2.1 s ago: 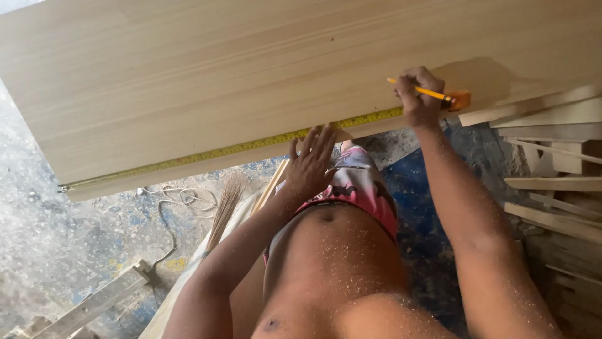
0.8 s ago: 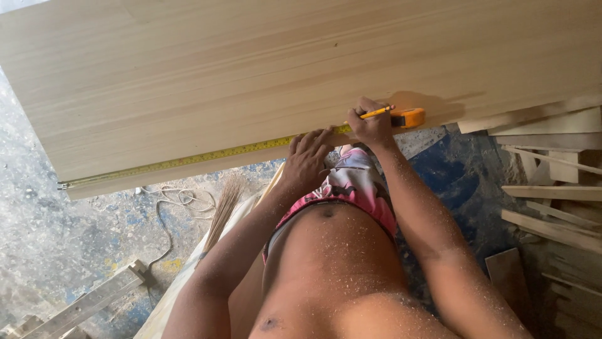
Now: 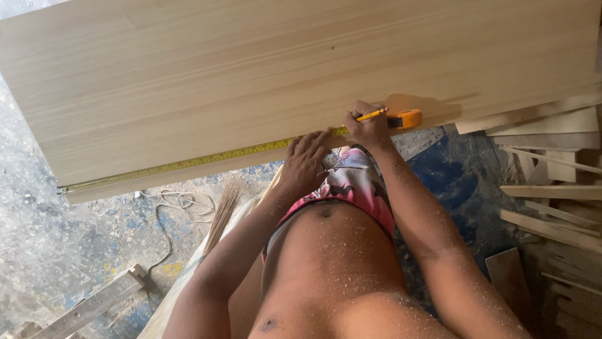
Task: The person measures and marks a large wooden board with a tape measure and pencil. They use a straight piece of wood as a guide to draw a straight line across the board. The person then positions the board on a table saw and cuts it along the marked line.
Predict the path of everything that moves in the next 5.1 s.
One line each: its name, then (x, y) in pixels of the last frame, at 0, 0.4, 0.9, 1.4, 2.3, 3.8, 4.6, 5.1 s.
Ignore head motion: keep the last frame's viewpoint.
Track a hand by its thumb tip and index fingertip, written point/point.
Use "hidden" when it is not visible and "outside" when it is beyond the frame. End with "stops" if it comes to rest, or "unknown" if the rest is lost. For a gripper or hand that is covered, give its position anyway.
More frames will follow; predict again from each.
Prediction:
orange tape measure: (404, 120) (405, 119) (406, 119) (409, 118) (356, 29) outside outside outside
yellow pencil: (372, 115) (371, 115) (372, 115) (380, 121) (371, 26) outside outside outside
left hand: (326, 174)/(329, 154) (325, 173)/(329, 154) (326, 173)/(329, 153) (326, 174)/(329, 153) (147, 62)/(138, 47) outside outside outside
right hand: (349, 113)/(359, 122) (349, 112)/(360, 122) (350, 112)/(360, 123) (356, 104)/(366, 121) (354, 43)/(355, 21) outside outside outside

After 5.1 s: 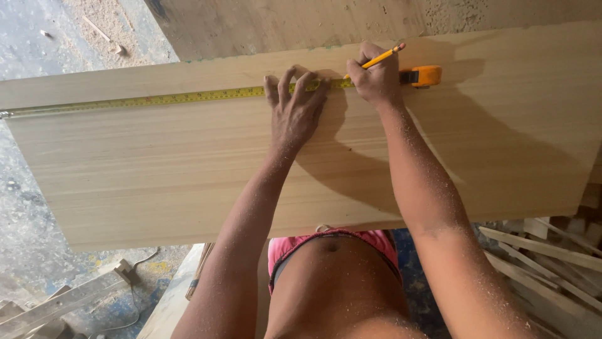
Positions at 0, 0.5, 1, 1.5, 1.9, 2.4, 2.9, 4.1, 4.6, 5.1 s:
orange tape measure: (421, 76) (422, 76) (422, 75) (419, 75) (415, 75) (340, 102) (292, 194) outside outside outside
yellow pencil: (377, 59) (379, 60) (378, 61) (377, 61) (364, 74) (358, 114) (319, 224) hidden hidden outside
left hand: (323, 94)/(327, 81) (322, 92)/(326, 82) (323, 92)/(326, 81) (322, 92)/(327, 78) (323, 96)/(328, 83) (315, 115)/(317, 109) (274, 193)/(283, 186) (520, 143)/(490, 124) (372, 227)/(355, 219) (327, 245)/(346, 214)
right hand: (352, 62)/(370, 72) (353, 58)/(372, 71) (351, 60)/(369, 71) (350, 58)/(367, 71) (350, 58)/(358, 69) (344, 123)/(345, 101) (290, 235)/(301, 210) outside unknown

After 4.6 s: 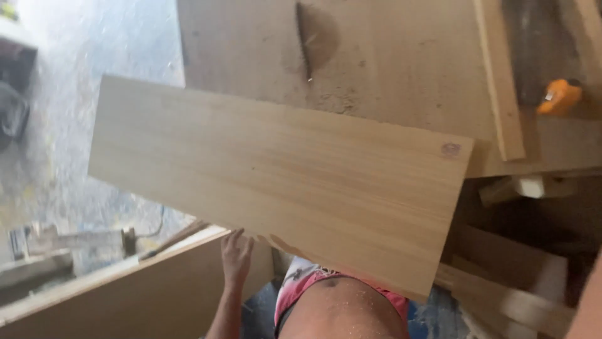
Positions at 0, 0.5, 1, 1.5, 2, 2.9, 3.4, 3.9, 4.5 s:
yellow pencil: hidden (500, 270) (289, 335) (245, 285) (246, 281) (245, 290) (242, 293) (268, 161) (262, 243)
straight wooden guide plank: (577, 164) (501, 217) (298, 222) (237, 206) (239, 206) (245, 209) (241, 210) (241, 204) (243, 196)
left hand: (250, 240)/(243, 229) (223, 246)/(235, 220) (238, 232)/(250, 227) (244, 186)/(238, 148) (251, 185)/(251, 143) (254, 176)/(251, 137) stops

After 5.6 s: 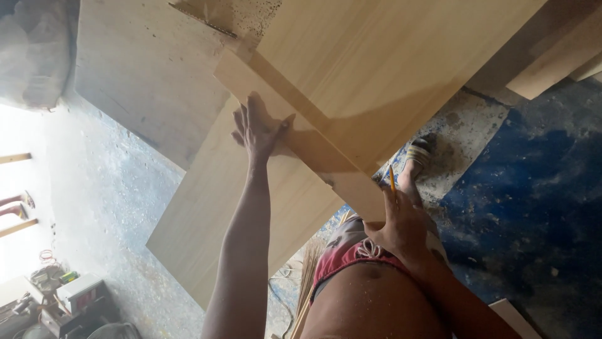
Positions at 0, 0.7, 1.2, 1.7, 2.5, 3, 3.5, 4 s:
yellow pencil: (392, 181) (390, 180) (393, 179) (396, 174) (416, 178) (290, 58) (288, 79) hidden
straight wooden guide plank: (301, 137) (299, 134) (300, 132) (302, 129) (301, 140) (301, 141) (313, 132) (311, 132)
left hand: (293, 116)/(249, 91) (290, 119)/(249, 91) (293, 116)/(249, 89) (294, 111)/(249, 87) (296, 117)/(260, 109) (282, 125)/(258, 100) (298, 113)/(264, 96) (284, 110)/(249, 102)
right hand: (369, 218)/(382, 186) (368, 223)/(383, 187) (369, 218)/(384, 186) (373, 215)/(387, 177) (372, 217)/(403, 173) (281, 56)/(289, 69) (280, 85)/(273, 80) (401, 191)/(415, 183)

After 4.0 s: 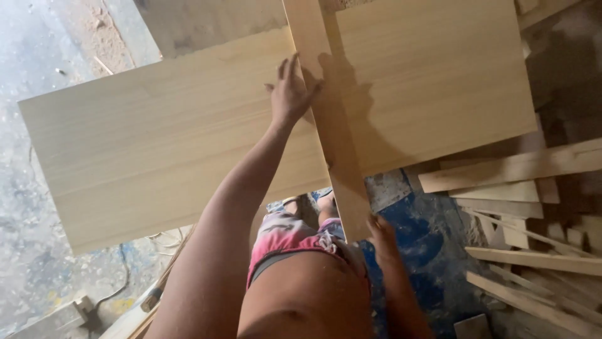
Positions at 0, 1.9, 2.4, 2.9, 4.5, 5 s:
straight wooden guide plank: (329, 118) hidden hidden hidden outside outside
long wooden board with green-marked end: hidden outside outside outside outside (494, 294)
left hand: (325, 82)/(297, 50) outside outside outside outside (567, 319)/(533, 312)

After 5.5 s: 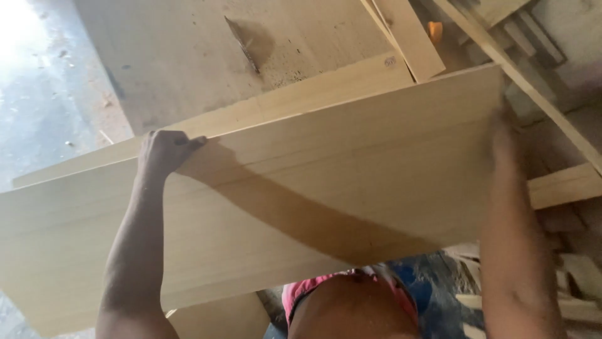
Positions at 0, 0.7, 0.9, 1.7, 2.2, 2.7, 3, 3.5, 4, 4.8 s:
orange tape measure: (435, 33) (435, 33) (435, 33) (359, 125) (310, 164) (211, 159) (198, 162) (203, 157) stops
yellow pencil: hidden (431, 88) (455, 49) (394, 98) (333, 137) (373, 76) (365, 80) (306, 81) (299, 91) (299, 92)
long wooden board with green-marked end: (273, 207) (222, 200) (216, 195) stops
left hand: (203, 139)/(187, 153) (160, 138)/(149, 126) (226, 160)/(216, 146) (377, 115)/(357, 104) (319, 158)/(305, 130) (218, 134)/(217, 135) (202, 133)/(193, 136) (197, 129)/(194, 137) stops
right hand: (505, 104)/(501, 125) (412, 81)/(418, 86) (437, 40)/(453, 40) (380, 107)/(383, 101) (320, 141)/(324, 148) (357, 83)/(362, 85) (352, 77)/(359, 81) (288, 84)/(293, 83) (286, 87)/(295, 95) (286, 88)/(295, 95)

